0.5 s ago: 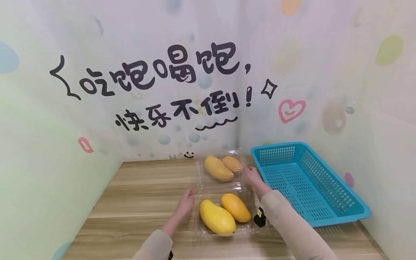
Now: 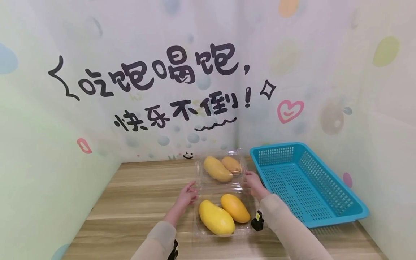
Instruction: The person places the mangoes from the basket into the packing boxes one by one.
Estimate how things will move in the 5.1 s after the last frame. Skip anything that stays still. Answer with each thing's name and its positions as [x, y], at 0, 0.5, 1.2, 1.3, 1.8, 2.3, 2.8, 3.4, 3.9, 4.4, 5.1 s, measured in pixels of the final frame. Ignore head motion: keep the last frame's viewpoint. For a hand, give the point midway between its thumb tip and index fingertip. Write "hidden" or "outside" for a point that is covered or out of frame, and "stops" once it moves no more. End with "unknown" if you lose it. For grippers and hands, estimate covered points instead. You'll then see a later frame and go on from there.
small orange mango: [235, 208] [235, 208] [235, 208] [235, 208] [231, 204] [230, 201] [230, 200] [229, 199] [230, 200] [230, 199] hidden
left hand: [195, 187] [194, 187] [193, 189] [193, 190] [191, 198] [192, 201] [192, 205] [192, 218] stops
right hand: [244, 175] [247, 168] [250, 181] [250, 183] [247, 192] [246, 194] [246, 197] [247, 210] stops

